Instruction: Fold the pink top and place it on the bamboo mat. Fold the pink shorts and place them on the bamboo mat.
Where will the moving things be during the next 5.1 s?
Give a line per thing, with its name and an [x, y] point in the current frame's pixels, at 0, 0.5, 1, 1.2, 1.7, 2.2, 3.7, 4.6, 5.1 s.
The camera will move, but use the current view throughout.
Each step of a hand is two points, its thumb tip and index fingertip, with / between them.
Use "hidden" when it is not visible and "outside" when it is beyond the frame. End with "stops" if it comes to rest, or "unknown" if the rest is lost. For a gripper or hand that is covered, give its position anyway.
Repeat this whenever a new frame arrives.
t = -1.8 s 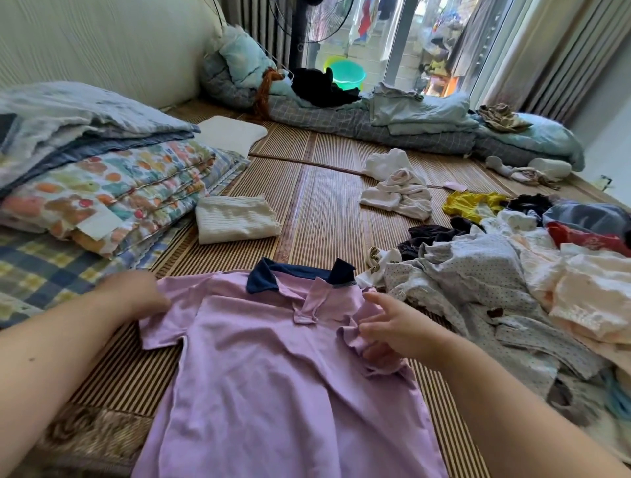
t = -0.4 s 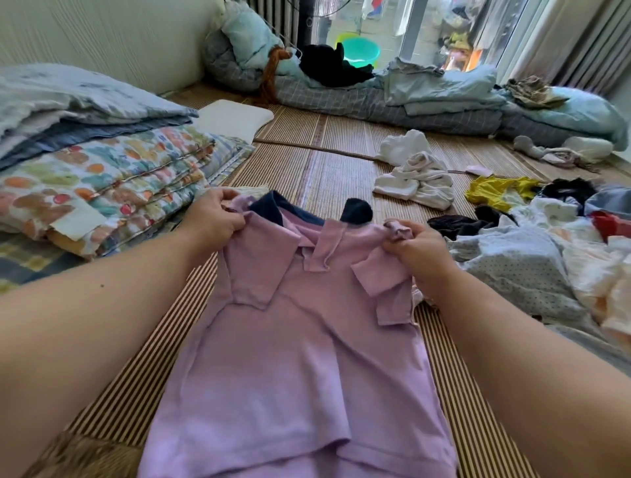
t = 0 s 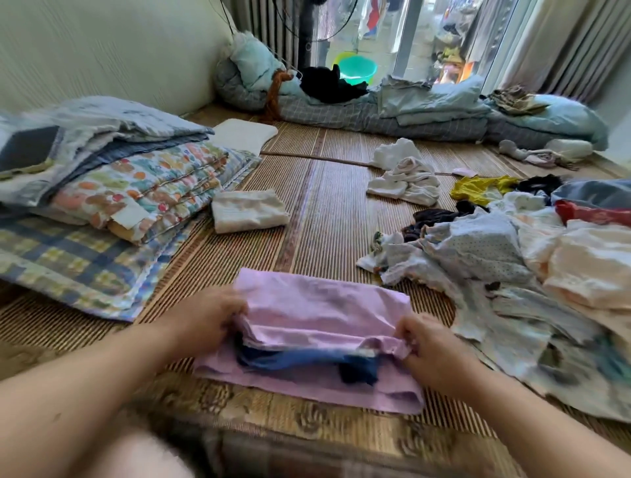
pink polo top with navy collar: [315, 325] [318, 328] [300, 324] [313, 324] [321, 342] [318, 328] [293, 230] [257, 206] [275, 211]
left hand: [224, 324]/[243, 325] [224, 358]/[231, 364] [304, 403]/[341, 399] [320, 389]/[351, 383] [259, 416]/[298, 393] [287, 307]/[274, 332] [245, 227]/[264, 209] [246, 204]/[238, 187] [465, 292]/[472, 257]
right hand: [399, 351]/[396, 344] [364, 360]/[389, 382] [359, 293]/[339, 273] [336, 367]/[316, 354] [341, 407]/[337, 357] [365, 385]/[363, 386] [319, 187]/[320, 189] [273, 185]/[280, 164] [491, 275]/[488, 239]

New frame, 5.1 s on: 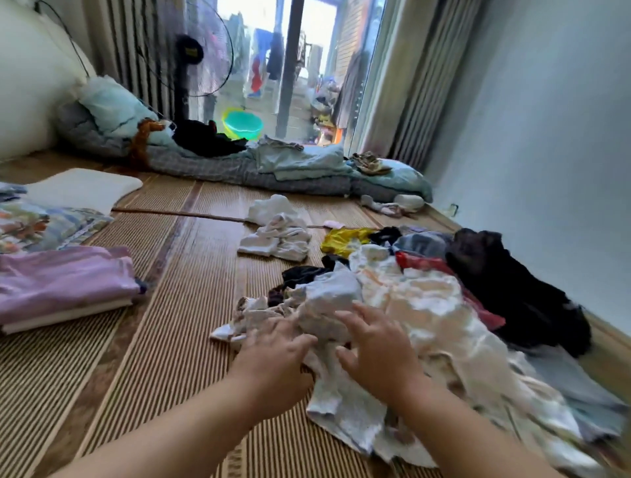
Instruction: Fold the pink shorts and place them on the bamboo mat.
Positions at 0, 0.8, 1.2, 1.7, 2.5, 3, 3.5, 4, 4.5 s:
pale pink shorts: [434, 310] [408, 325] [346, 312] [193, 387] [204, 374] [158, 384] [197, 336] [231, 361] [210, 306]
left hand: [312, 369]/[320, 327] [394, 265]/[389, 276] [253, 228]/[252, 247] [103, 261]/[92, 269] [85, 274]/[17, 293] [75, 226]/[55, 215] [158, 182]/[183, 194] [167, 269]/[165, 282] [128, 318]/[117, 325]
right hand: [334, 346]/[331, 307] [503, 330]/[507, 344] [394, 256]/[387, 271] [291, 281]/[279, 261] [251, 261]/[231, 265] [238, 279]/[235, 286] [183, 253]/[182, 250] [234, 254]/[239, 267] [226, 314]/[204, 315]

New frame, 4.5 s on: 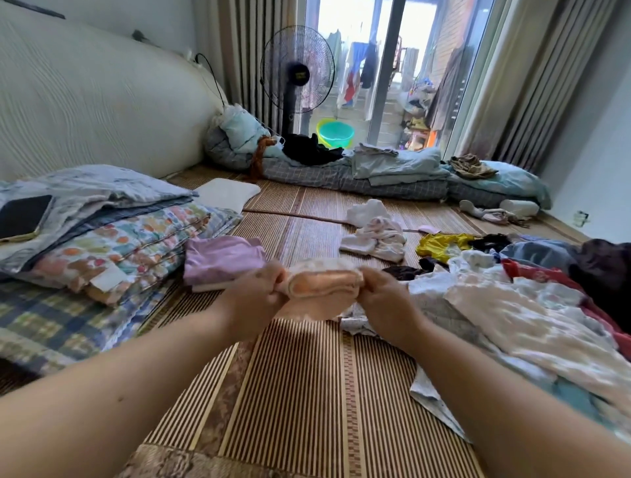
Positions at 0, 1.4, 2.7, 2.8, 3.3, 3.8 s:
pale pink shorts: [320, 291] [287, 344] [239, 263] [227, 243] [227, 256] [208, 236]
left hand: [288, 284]/[282, 287] [262, 332]/[258, 331] [219, 254]/[215, 243] [208, 228]/[204, 219] [211, 248]/[213, 239] [258, 247]/[249, 228]
right hand: [351, 291]/[337, 289] [325, 330]/[329, 331] [266, 232]/[261, 255] [255, 213]/[249, 235] [243, 234]/[252, 246] [281, 239]/[286, 229]

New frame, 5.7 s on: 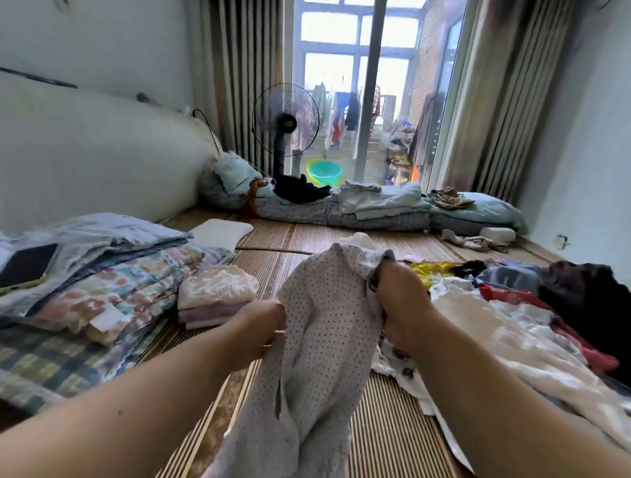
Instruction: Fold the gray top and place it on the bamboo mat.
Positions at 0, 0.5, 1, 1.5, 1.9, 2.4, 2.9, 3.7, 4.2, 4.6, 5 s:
gray polka-dot top: [315, 355] [352, 347] [294, 367] [325, 379] [367, 339] [317, 373] [298, 408] [297, 411] [301, 423] [301, 409] [300, 401]
left hand: [294, 317]/[302, 321] [318, 339]/[319, 338] [339, 308]/[326, 298] [309, 284]/[333, 287] [287, 301]/[286, 304] [255, 263]/[247, 273] [258, 320]/[250, 326] [239, 324]/[233, 330] [266, 339]/[248, 345] [262, 322]/[264, 317] [251, 356]/[245, 351]
right hand: [368, 262]/[362, 272] [368, 222]/[350, 233] [343, 329]/[323, 268] [344, 268]/[351, 268] [399, 269]/[400, 259] [376, 266]/[377, 267] [334, 312]/[328, 311] [355, 318]/[357, 322] [315, 341]/[325, 342] [319, 318]/[321, 316] [337, 359]/[335, 358]

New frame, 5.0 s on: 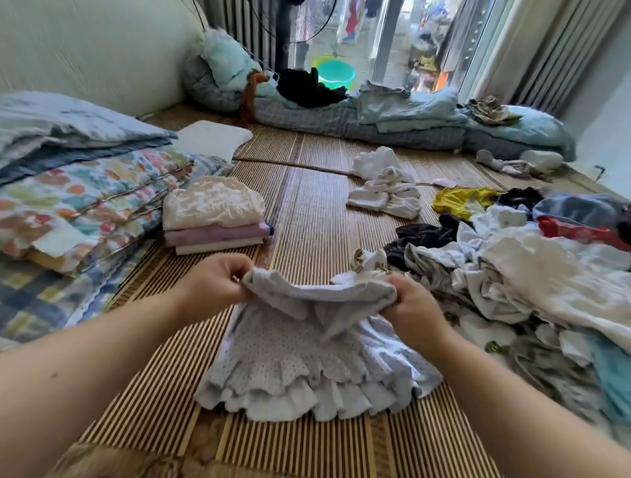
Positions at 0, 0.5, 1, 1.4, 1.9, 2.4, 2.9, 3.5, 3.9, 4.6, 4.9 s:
gray polka-dot top: [317, 340] [315, 360] [333, 380] [340, 394] [349, 391] [342, 362] [339, 364] [255, 230] [218, 195] stops
left hand: [263, 296]/[256, 290] [247, 409]/[288, 379] [352, 459]/[383, 436] [278, 473]/[321, 419] [298, 428]/[299, 435] [301, 322]/[288, 345] [307, 341]/[289, 312] [217, 227]/[225, 200] [189, 192]/[192, 173] [310, 249]/[314, 222] [492, 339]/[499, 300]
right hand: [374, 304]/[374, 303] [364, 366]/[369, 370] [348, 353]/[337, 342] outside/[343, 420] [399, 423]/[382, 442] [372, 303]/[372, 306] [354, 348]/[366, 358] [282, 210]/[288, 197] [237, 177]/[238, 160] [366, 248]/[363, 229] [577, 338]/[575, 305]

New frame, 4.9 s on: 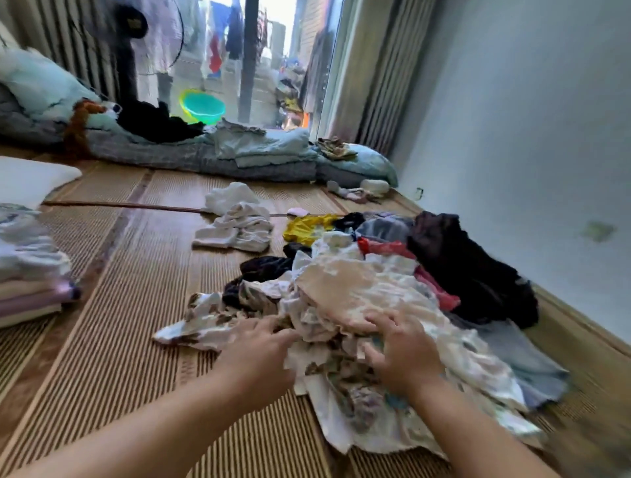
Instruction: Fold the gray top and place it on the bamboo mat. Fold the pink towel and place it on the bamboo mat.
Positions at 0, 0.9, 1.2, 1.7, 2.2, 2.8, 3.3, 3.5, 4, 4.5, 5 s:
pale pink towel-like cloth with straps: [370, 301] [321, 295] outside [77, 403] [100, 471] [99, 466] outside outside outside outside outside
left hand: [295, 366]/[304, 325] [252, 183]/[246, 200] outside outside outside [5, 473]/outside [30, 477]/[16, 412] outside/[13, 413] [33, 472]/[21, 411] outside/[16, 410] outside
right hand: [362, 345]/[362, 315] [404, 240]/[400, 257] [289, 391]/[261, 382] [284, 334]/[273, 342] [242, 357]/[253, 338] [220, 385]/[233, 380] [133, 428]/[118, 403] [130, 414]/[121, 412] [167, 398]/[156, 408] [34, 411]/[35, 457] [1, 450]/outside

